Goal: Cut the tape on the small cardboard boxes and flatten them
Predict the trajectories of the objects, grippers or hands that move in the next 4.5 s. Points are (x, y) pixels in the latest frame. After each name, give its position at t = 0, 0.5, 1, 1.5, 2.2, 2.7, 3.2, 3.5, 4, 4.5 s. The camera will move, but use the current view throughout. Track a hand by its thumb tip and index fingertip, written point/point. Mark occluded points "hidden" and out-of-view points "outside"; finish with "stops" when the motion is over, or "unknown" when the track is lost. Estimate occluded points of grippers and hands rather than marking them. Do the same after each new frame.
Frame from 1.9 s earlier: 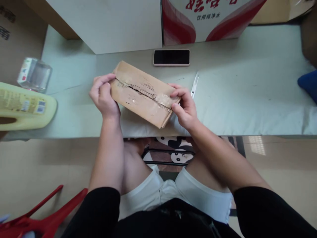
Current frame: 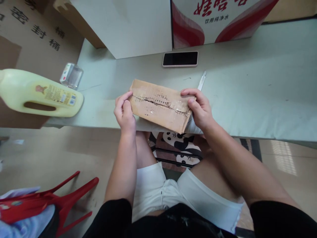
small taped cardboard box: (160, 105) (156, 107) (147, 102) (175, 97) (174, 101) (170, 100) (169, 90) stops
white utility knife: (202, 81) (202, 81) (202, 81) (202, 81) (202, 81) (202, 81) (200, 84) (200, 84) (205, 86) (215, 88)
left hand: (126, 101)/(131, 93) (120, 102)/(124, 95) unknown
right hand: (189, 99)/(181, 96) (193, 91)/(182, 90) (181, 101)/(170, 110) (212, 96)/(187, 96) (195, 101)/(183, 99) (188, 102)/(183, 91) (191, 103)/(192, 99) (194, 104)/(191, 100) (195, 104)/(195, 99) (235, 99)/(226, 97)

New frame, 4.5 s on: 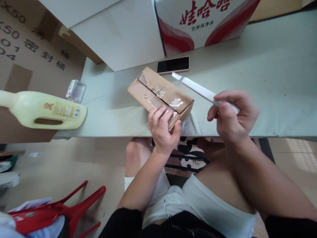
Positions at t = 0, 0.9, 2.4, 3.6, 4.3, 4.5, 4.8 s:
small taped cardboard box: (160, 97) (161, 98) (160, 99) (139, 95) (144, 100) (144, 100) (143, 103)
white utility knife: (203, 92) (193, 129) (204, 126) (193, 91) (196, 90) stops
left hand: (178, 121)/(173, 113) (178, 125)/(169, 121) (177, 127)/(164, 122) (123, 116)/(121, 119) (116, 118)/(128, 111) (116, 119)/(128, 110) (117, 120)/(126, 110)
right hand: (221, 102)/(213, 100) (192, 131)/(191, 136) (200, 124)/(196, 127) (180, 114)/(180, 110) (170, 117)/(167, 101) (170, 120)/(167, 104) (169, 120)/(168, 112)

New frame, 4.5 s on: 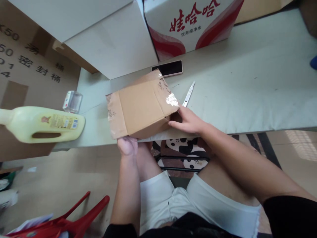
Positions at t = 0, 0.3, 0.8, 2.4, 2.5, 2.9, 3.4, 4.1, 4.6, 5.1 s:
small taped cardboard box: (142, 106) (141, 109) (139, 110) (153, 134) (150, 132) (138, 126) (151, 91) (158, 72) (306, 4) outside
left hand: (115, 127)/(126, 117) (116, 128)/(124, 117) (119, 147)/(104, 148) unknown
right hand: (168, 123)/(164, 108) (167, 123)/(166, 116) (168, 121)/(165, 119) (180, 102)/(178, 112) (181, 100)/(178, 110) (176, 107)/(178, 99) (192, 85)/(189, 86) (194, 103)/(204, 98) outside (237, 51)/(238, 49)

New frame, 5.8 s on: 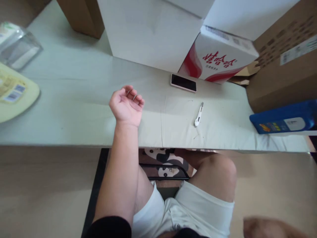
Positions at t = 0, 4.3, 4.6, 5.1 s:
small taped cardboard box: hidden (26, 36) (26, 36) (5, 23)
left hand: (121, 87)/(128, 88) (107, 87)/(112, 90) (82, 97)/(84, 96) (71, 103)/(73, 103)

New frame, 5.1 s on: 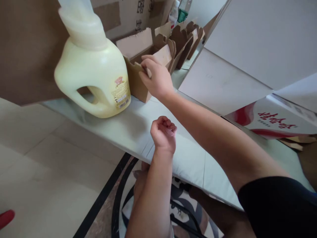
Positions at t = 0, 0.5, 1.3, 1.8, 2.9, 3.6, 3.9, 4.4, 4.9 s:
small taped cardboard box: (144, 65) (180, 101) (230, 148) (220, 145) (223, 149) (221, 148) (219, 147) (218, 148) (223, 149)
left hand: (162, 121)/(165, 122) (148, 126)/(148, 130) (224, 132)/(228, 135) (234, 135)/(218, 125) (227, 133)/(225, 130) (221, 131)/(224, 132) (220, 130)/(224, 131) (219, 130)/(222, 131) unknown
right hand: (142, 75)/(139, 70) (219, 114)/(216, 114) (268, 182)/(293, 175) (268, 181)/(268, 160) (274, 177)/(268, 169) (273, 175)/(268, 170) (271, 173)/(265, 161) (270, 173)/(258, 157) (273, 176)/(252, 156)

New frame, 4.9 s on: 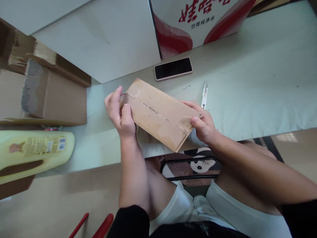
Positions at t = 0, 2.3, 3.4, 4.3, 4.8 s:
white utility knife: (204, 96) (204, 96) (204, 96) (196, 101) (201, 94)
small taped cardboard box: (159, 115) (164, 99) (156, 118) (159, 116) (159, 116)
right hand: (189, 119)/(176, 105) (191, 124)/(182, 106) (191, 108)/(190, 102) (193, 112)/(190, 108) (190, 112)/(198, 100)

